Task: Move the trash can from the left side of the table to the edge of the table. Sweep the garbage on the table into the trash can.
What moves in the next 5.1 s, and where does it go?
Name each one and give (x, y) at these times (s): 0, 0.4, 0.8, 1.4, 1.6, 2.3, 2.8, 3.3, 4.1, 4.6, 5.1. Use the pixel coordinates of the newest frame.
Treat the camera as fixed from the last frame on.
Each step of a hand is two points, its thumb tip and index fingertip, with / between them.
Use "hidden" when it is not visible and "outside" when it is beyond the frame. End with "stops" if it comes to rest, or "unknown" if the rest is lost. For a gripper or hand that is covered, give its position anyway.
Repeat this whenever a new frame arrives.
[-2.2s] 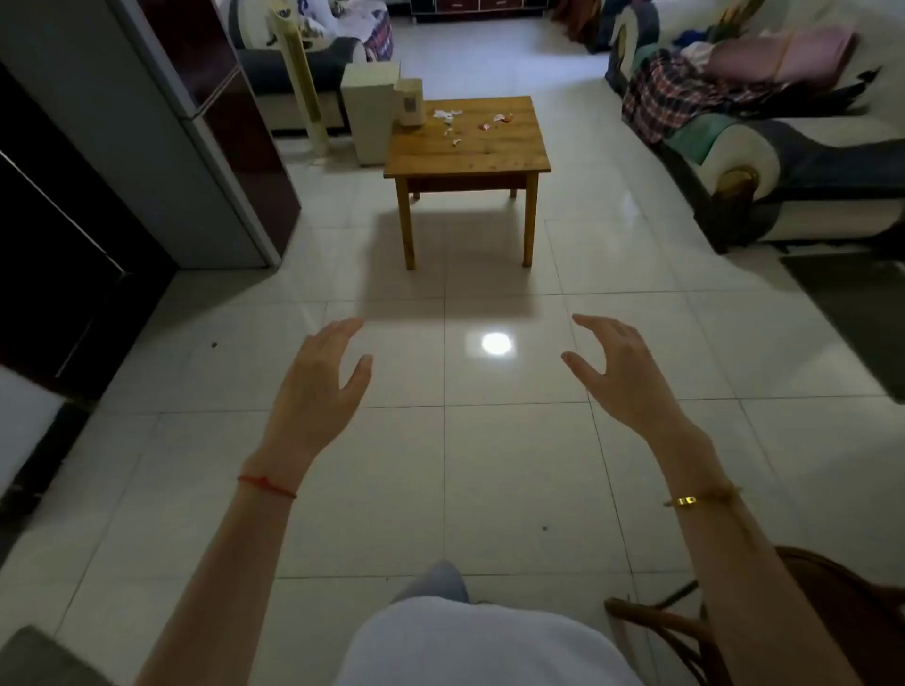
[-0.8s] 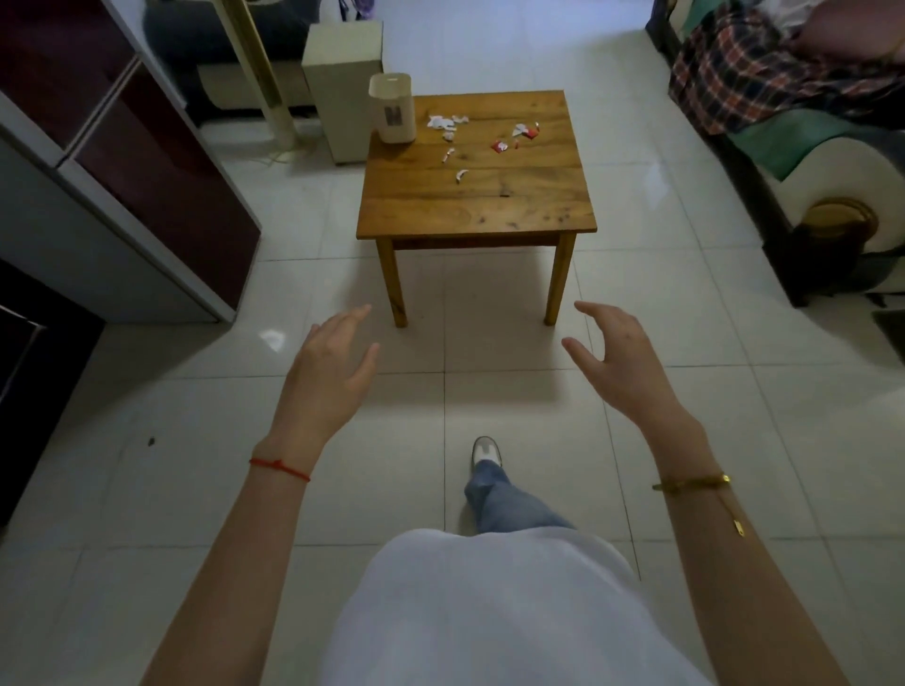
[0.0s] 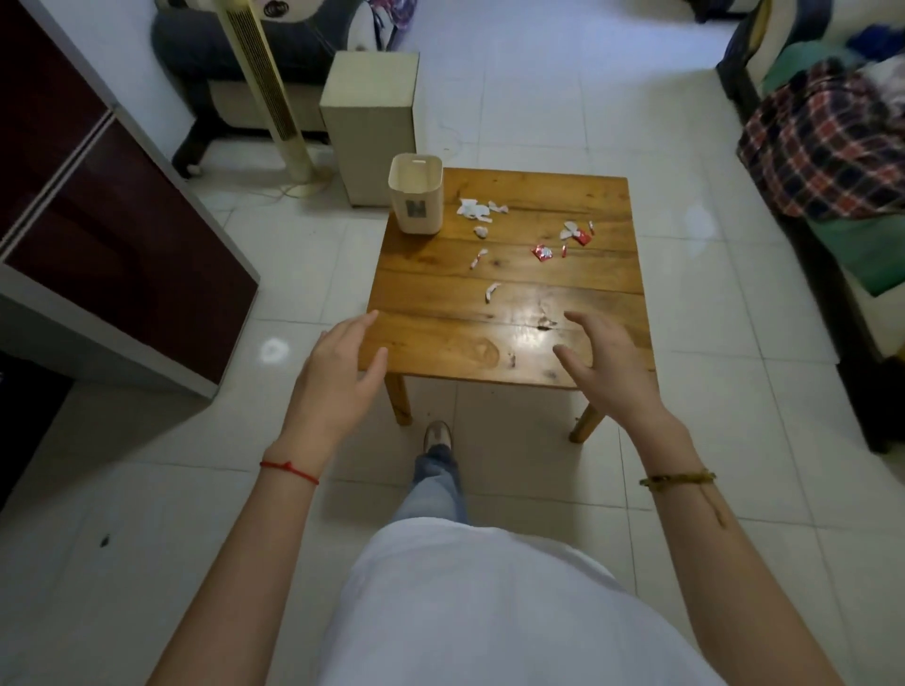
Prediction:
small cream trash can: (417, 194) (417, 194) (417, 194) (415, 195) (416, 195) (470, 298) (501, 376) (506, 397) (506, 423) (493, 420) (496, 417)
curved white paper strip: (491, 291) (491, 291) (491, 291) (491, 291) (491, 291) (491, 291) (491, 291) (491, 291) (483, 298) (488, 383) hidden
left hand: (384, 348)/(376, 310) (382, 186)/(376, 164) (393, 166)/(381, 157) (395, 189)/(395, 192) (391, 190)/(396, 196) (444, 288)/(448, 290) (472, 377)/(480, 376) (476, 404)/(487, 404) (476, 424)/(481, 414) (473, 419)/(480, 418) (468, 416)/(476, 413)
right hand: (558, 346)/(567, 313) (519, 205)/(531, 184) (507, 192)/(516, 182) (486, 211)/(493, 201) (488, 211)/(495, 203) (527, 270)/(527, 257) (525, 307)/(522, 293) (517, 314)/(514, 298) (489, 313)/(485, 293) (506, 394)/(489, 382) (484, 281)/(482, 263)

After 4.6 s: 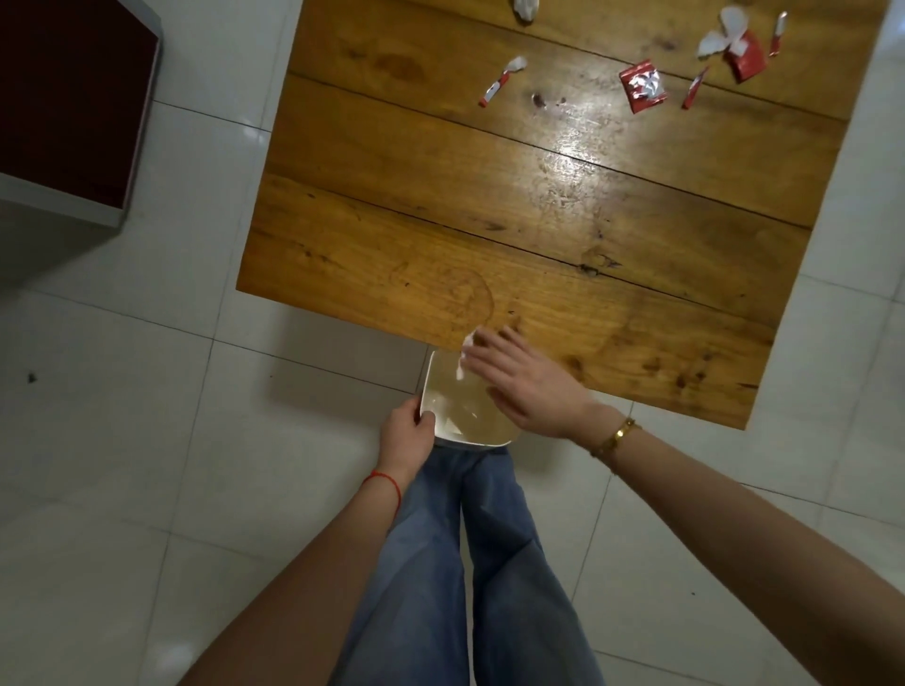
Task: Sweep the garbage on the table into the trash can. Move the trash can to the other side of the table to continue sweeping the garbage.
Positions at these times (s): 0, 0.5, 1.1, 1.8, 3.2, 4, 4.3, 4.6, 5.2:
small cream trash can: (464, 405) (469, 397) (468, 394) (450, 420) (696, 562) outside outside outside outside
red wrapper strip with white tip: (501, 82) (501, 82) (482, 146) hidden (709, 565) outside outside outside outside
left hand: (425, 415)/(439, 409) (419, 408)/(436, 397) (419, 405)/(435, 391) (417, 436)/(429, 439) (625, 553)/(619, 523) outside outside outside outside
right hand: (488, 392)/(465, 359) (503, 146)/(510, 96) (475, 192)/(475, 144) (472, 417)/(464, 375) outside outside outside outside outside

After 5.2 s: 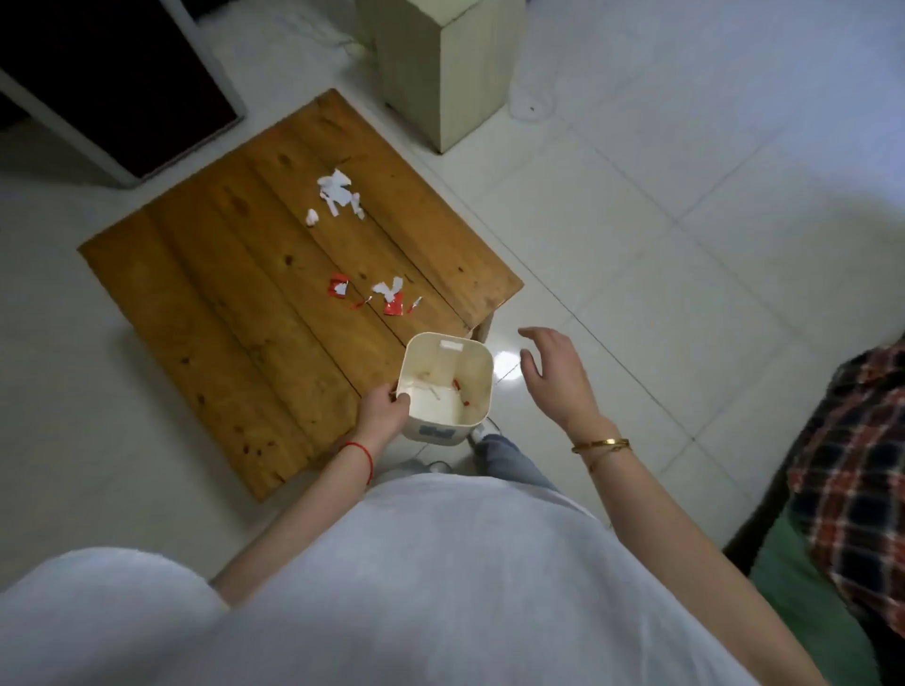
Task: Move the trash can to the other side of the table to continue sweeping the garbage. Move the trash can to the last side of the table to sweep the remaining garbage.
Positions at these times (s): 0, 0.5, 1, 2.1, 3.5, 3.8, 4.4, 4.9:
small cream trash can: (445, 388) (455, 389) (444, 403) (435, 394) (432, 404) (429, 395) (445, 359) (532, 269)
red and silver square wrapper: (338, 286) (338, 286) (338, 286) (338, 286) (424, 424) (414, 417) (421, 376) (487, 296)
red square wrapper: (393, 306) (393, 306) (393, 306) (443, 393) (446, 404) (442, 400) (459, 372) (533, 295)
left hand: (401, 396)/(410, 391) (429, 416)/(432, 408) (428, 431)/(429, 423) (419, 418)/(420, 410) (421, 427)/(427, 423) (409, 421)/(416, 417) (417, 376)/(420, 378) (500, 278)/(502, 280)
right hand: (525, 352)/(523, 333) (472, 310)/(461, 286) (419, 309)/(403, 283) (414, 346)/(390, 333) (444, 382)/(422, 363) (456, 360)/(443, 342) (518, 323)/(510, 305) (620, 245)/(613, 226)

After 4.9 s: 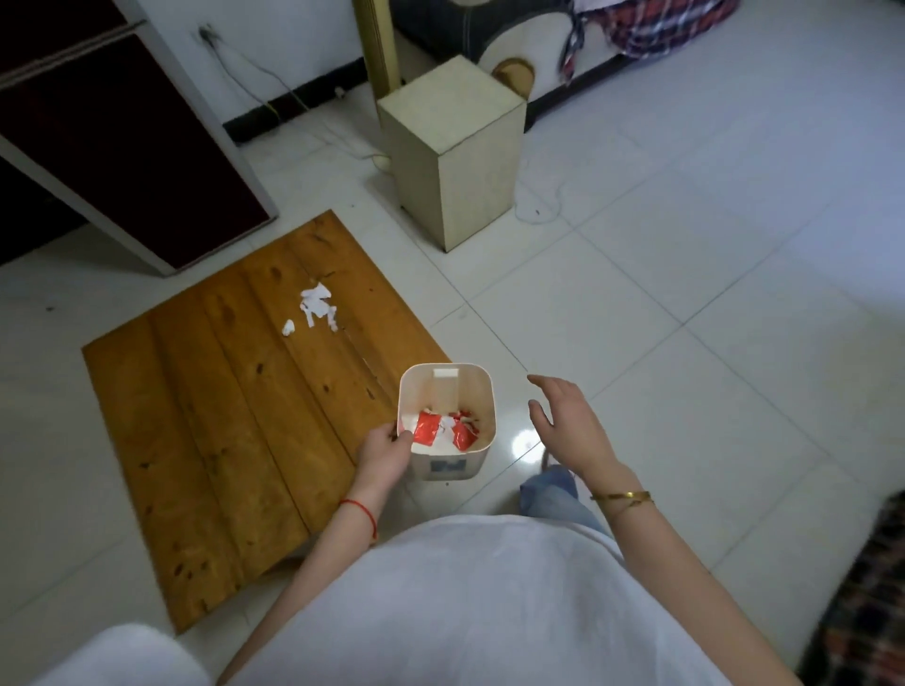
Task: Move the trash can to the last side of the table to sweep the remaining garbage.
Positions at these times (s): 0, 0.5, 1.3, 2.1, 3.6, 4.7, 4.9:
small cream trash can: (447, 419) (556, 306) (440, 164) (390, 161) (396, 263) (398, 267) (400, 270)
red and silver square wrapper: (426, 427) (534, 326) (431, 196) (396, 168) (403, 275) stops
red square wrapper: (464, 434) (579, 316) (457, 164) (399, 127) (392, 252) stops
bunch of torn white paper: (314, 303) (314, 303) (314, 303) (314, 303) (309, 303) (367, 294) (396, 287)
left hand: (409, 429)/(416, 428) (519, 323)/(528, 318) (424, 176)/(424, 184) (396, 175)/(400, 180) (405, 273)/(407, 277) stops
right hand: (533, 401)/(531, 377) (636, 266)/(626, 250) (472, 107)/(459, 105) (360, 106)/(342, 111) (330, 273)/(313, 287) (372, 268)/(365, 287) (381, 257)/(376, 277)

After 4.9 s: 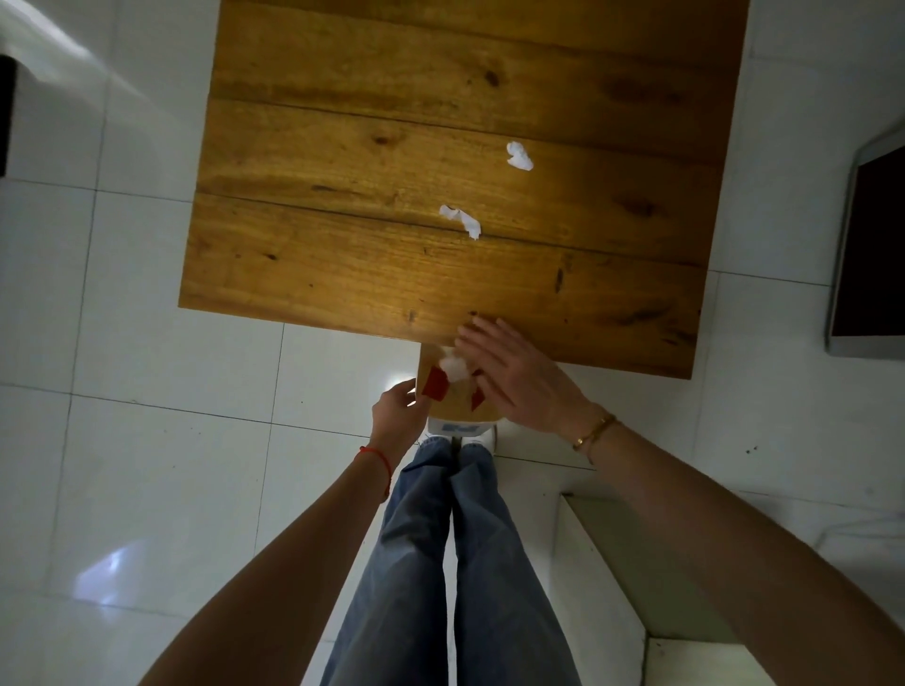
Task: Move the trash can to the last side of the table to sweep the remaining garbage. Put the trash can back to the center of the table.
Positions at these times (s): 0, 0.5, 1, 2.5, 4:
small cream trash can: (457, 390) (454, 385) (439, 396) (437, 386) outside
red and silver square wrapper: (436, 383) (427, 368) (422, 382) (397, 384) outside
red square wrapper: (477, 397) (466, 390) hidden (468, 409) outside
bunch of torn white paper: (452, 366) hidden hidden (446, 379) outside
small crumpled white paper wad: (519, 156) (503, 154) (426, 325) hidden hidden
left hand: (427, 386)/(430, 386) (413, 383)/(419, 377) (410, 395)/(417, 393) (378, 414)/(390, 403) outside
right hand: (477, 375)/(461, 342) (491, 200)/(503, 161) (439, 380)/(429, 344) (537, 392)/(539, 344) outside

